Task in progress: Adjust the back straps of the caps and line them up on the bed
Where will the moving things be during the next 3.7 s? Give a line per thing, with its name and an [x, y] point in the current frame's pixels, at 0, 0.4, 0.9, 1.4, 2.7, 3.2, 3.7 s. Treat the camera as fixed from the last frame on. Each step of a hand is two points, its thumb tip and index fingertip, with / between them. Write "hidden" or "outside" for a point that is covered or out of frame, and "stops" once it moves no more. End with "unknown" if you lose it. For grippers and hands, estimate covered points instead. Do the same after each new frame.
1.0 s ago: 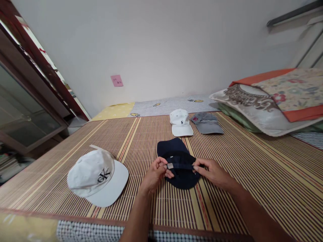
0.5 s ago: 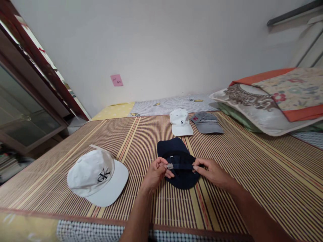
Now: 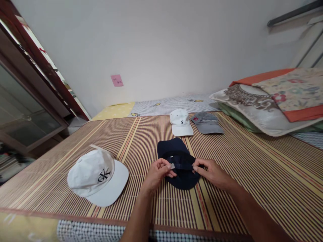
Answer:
left hand: [172, 163]/[169, 166] [172, 163]/[168, 165] [171, 163]/[167, 165] [184, 174]/[188, 163] [196, 209]/[203, 191] [195, 225]/[200, 206] [199, 218]/[208, 215]
right hand: [194, 166]/[196, 172] [193, 167]/[196, 172] [193, 164]/[193, 169] [196, 160]/[194, 162] [176, 219]/[182, 237] [188, 207]/[200, 224] outside

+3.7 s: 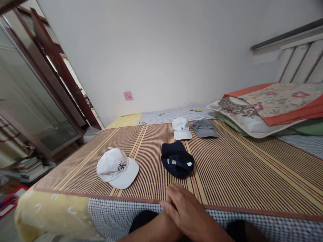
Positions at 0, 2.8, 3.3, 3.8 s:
left hand: [189, 187]/[196, 188] [182, 186]/[186, 186] unknown
right hand: [165, 201]/[170, 205] [183, 176]/[187, 188] [189, 162]/[191, 175] [199, 157]/[200, 169]

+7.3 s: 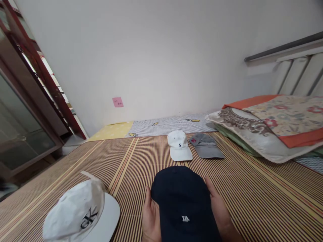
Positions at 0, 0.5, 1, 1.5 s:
left hand: [151, 186]/[165, 182] [154, 187]/[165, 186] [155, 188]/[162, 187] [159, 192]/[163, 189]
right hand: [200, 177]/[183, 176] [194, 182]/[183, 183] [197, 183]/[190, 182] [199, 182]/[191, 181]

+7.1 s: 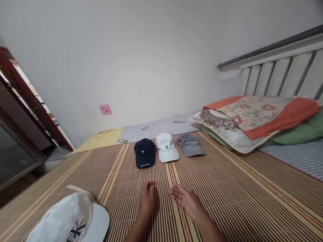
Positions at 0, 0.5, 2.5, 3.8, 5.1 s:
left hand: [154, 183]/[155, 182] [156, 195]/[163, 176] [143, 189]/[146, 173] [216, 236]/[207, 201] outside/[204, 210]

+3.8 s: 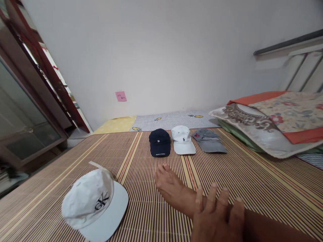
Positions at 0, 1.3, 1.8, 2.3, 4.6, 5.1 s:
white CK baseball cap: [95, 203] [95, 203] [95, 203] [95, 203] [175, 200] [184, 203]
left hand: [250, 236]/[240, 200] outside/[238, 209] outside/[224, 201] [229, 241]/[218, 201] [149, 176]/[154, 182] [157, 174]/[158, 177]
right hand: [159, 181]/[152, 174] [126, 214]/[131, 213] [129, 211]/[134, 208] [129, 207]/[129, 204] [200, 193]/[197, 193] [202, 193]/[199, 189]

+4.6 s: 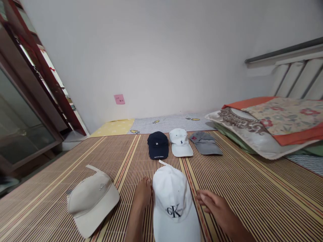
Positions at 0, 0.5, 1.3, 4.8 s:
white CK baseball cap: [174, 203] [182, 205] [184, 190] [176, 198]
left hand: [148, 179]/[153, 185] [156, 177]/[157, 180] [163, 180]/[160, 182] [161, 183]/[163, 177]
right hand: [198, 195]/[195, 194] [200, 194]/[197, 191] [200, 180]/[201, 185] unknown

